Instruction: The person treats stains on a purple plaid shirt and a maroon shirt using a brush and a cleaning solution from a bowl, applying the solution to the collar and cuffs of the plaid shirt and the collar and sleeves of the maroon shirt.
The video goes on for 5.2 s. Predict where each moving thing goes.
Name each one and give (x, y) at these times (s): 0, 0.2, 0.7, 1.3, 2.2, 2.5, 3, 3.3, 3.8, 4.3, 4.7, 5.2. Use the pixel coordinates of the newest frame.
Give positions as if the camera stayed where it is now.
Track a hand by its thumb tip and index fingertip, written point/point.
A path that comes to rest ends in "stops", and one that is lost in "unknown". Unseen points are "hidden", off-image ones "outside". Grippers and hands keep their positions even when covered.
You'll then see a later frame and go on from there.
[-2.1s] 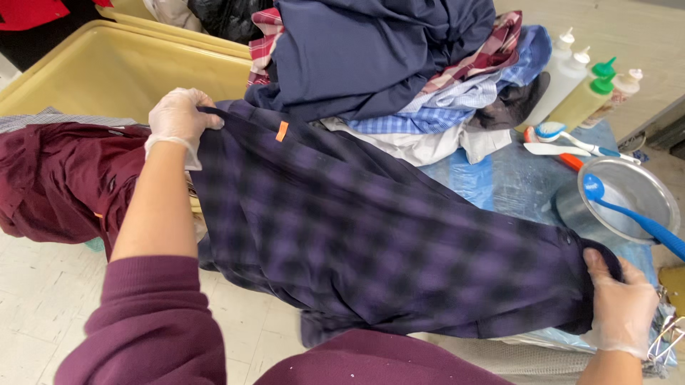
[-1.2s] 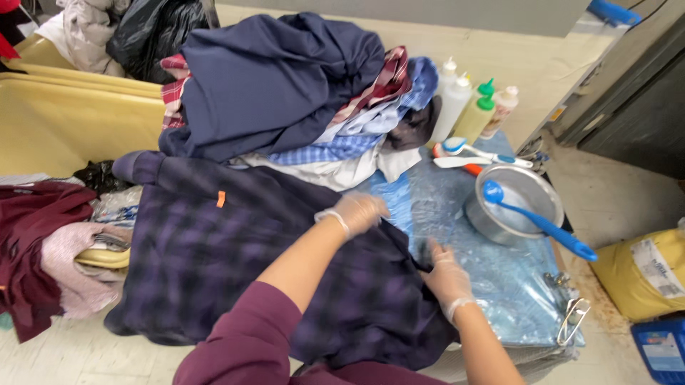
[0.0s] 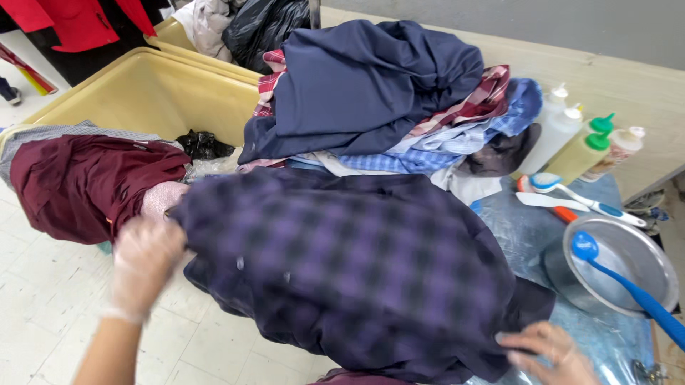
purple plaid shirt: (359, 267) (365, 277) (280, 262) outside (319, 192) (316, 201) (319, 207) (317, 206) (334, 205) (319, 202) (314, 199) (315, 196)
blue long-handled scrub brush: (636, 293) (636, 293) (636, 293) (636, 293) (636, 293) (636, 293) (636, 293) (636, 293) (652, 297) (557, 314) (542, 336) (488, 367)
left hand: (171, 241)/(170, 240) (208, 325)/(192, 329) (339, 318)/(313, 266) outside/(25, 325) (445, 231)/(455, 228) (440, 284)/(429, 284) (399, 293)/(409, 269) (402, 289)/(424, 265) (440, 296)/(459, 295) (413, 328)/(422, 318) (410, 339)/(412, 318) (406, 341)/(406, 327)
right hand: (512, 357)/(499, 337) (540, 336)/(541, 337) (322, 318)/(331, 254) (283, 330)/(256, 314) (462, 305)/(477, 282) (436, 329)/(430, 313) (453, 311)/(454, 287) (484, 297)/(476, 281) (630, 294)/(627, 272) (551, 321)/(544, 312) (539, 328)/(507, 282) (474, 357)/(437, 326)

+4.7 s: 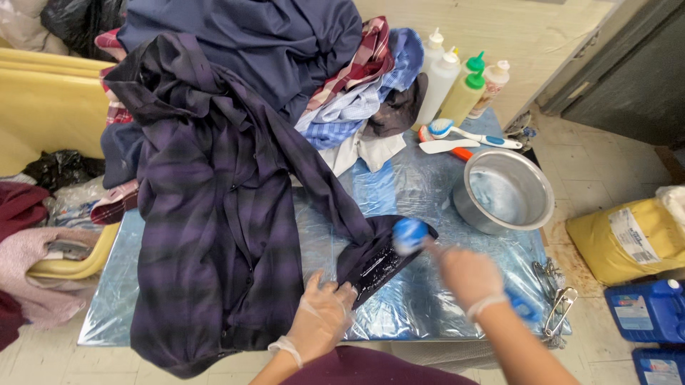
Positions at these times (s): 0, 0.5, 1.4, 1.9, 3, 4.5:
purple plaid shirt: (219, 203) (220, 199) (227, 194) (259, 210) (243, 217) (210, 222)
blue long-handled scrub brush: (462, 271) (426, 315) (569, 222) (586, 212) (460, 256) (526, 219)
left hand: (356, 313)/(353, 292) (353, 315)/(350, 302) (425, 225)/(431, 219) (423, 206)/(435, 208) (379, 288)/(381, 284) (165, 249)/(168, 225)
right hand: (459, 264)/(426, 232) (413, 310)/(376, 293) (537, 207)/(526, 206) (552, 195)/(529, 180) (444, 259)/(409, 252) (282, 325)/(281, 251)

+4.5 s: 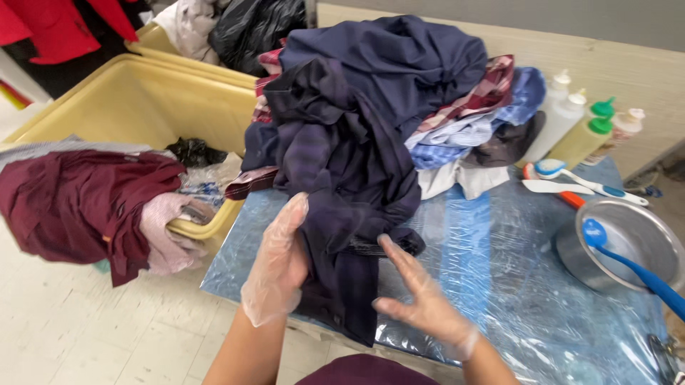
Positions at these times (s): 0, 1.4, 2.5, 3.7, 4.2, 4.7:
purple plaid shirt: (337, 198) (357, 206) (340, 202) (332, 186) (339, 189) (344, 192)
blue long-handled scrub brush: (640, 273) (640, 273) (617, 308) (543, 350) (627, 343) outside
left hand: (303, 210)/(304, 194) (498, 306)/(483, 303) (442, 328)/(455, 305) (428, 340)/(433, 317) (425, 336)/(419, 322) (540, 273)/(547, 248)
right hand: (377, 302)/(382, 239) (512, 294)/(513, 265) (606, 302)/(585, 271) (523, 334)/(492, 308) (629, 328)/(574, 299) (680, 266)/(659, 252)

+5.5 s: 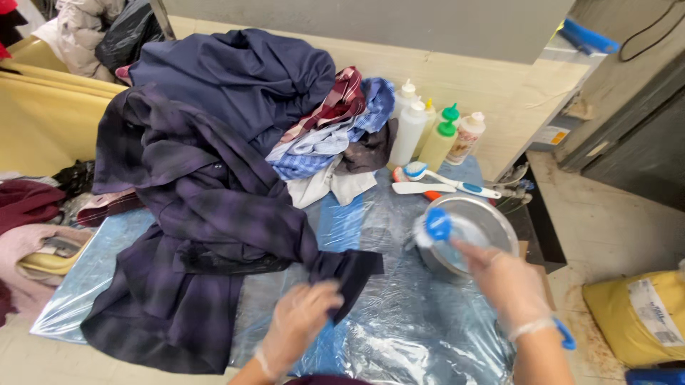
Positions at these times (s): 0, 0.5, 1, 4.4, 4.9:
purple plaid shirt: (198, 225) (207, 224) (204, 221) (290, 97) (290, 97)
blue long-handled scrub brush: (496, 276) (353, 302) (350, 308) hidden hidden
maroon shirt: (26, 205) (26, 205) (26, 205) (26, 205) outside
left hand: (319, 308)/(338, 302) (304, 351)/(307, 344) (305, 361)/(301, 342) unknown
right hand: (468, 257)/(453, 240) (401, 308)/(354, 290) (398, 309)/(358, 294) outside (8, 203)/(45, 213)

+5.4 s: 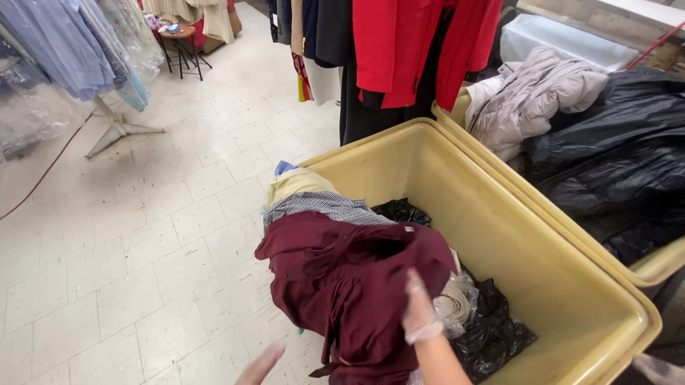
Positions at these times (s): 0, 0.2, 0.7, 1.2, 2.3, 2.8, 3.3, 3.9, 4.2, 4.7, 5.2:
maroon shirt: (353, 283) (315, 350) outside outside outside outside hidden outside hidden hidden hidden
left hand: outside/(281, 344) outside/(277, 338) outside outside unknown
right hand: (379, 296)/(374, 288) outside outside outside outside outside unknown

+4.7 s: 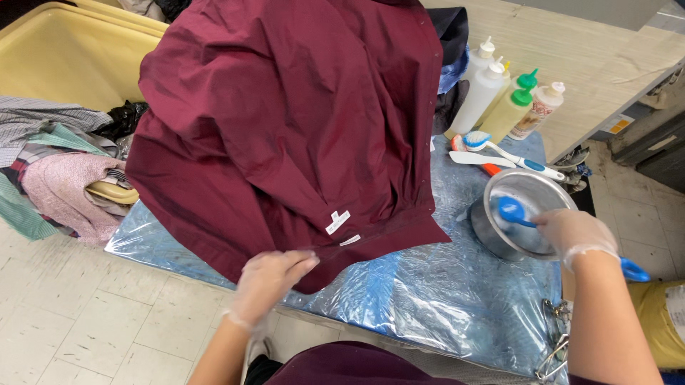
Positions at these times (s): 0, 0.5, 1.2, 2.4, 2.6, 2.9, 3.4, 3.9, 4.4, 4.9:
blue long-handled scrub brush: (570, 237) (401, 273) (456, 253) (562, 239) (470, 244) (412, 255) (360, 256) (316, 266) (307, 257) (328, 266)
maroon shirt: (294, 134) (276, 127) (257, 110) (273, 112) (274, 111) (267, 117) (246, 115) (233, 111) (232, 103) (226, 107)
left hand: (313, 266)/(316, 259) (329, 265)/(340, 223) (325, 263)/(337, 216) (339, 252)/(353, 207) (345, 245)/(356, 201) (289, 267)/(302, 228) (260, 267)/(260, 215) (248, 272)/(256, 212) stops
right hand: (541, 225)/(527, 220) (385, 250)/(371, 234) (428, 231)/(416, 231) (512, 204)/(522, 210) (442, 221)/(417, 212) (387, 240)/(368, 231) (326, 243)/(325, 246) (295, 252)/(291, 252) (283, 248)/(278, 248) (302, 262)/(302, 267)

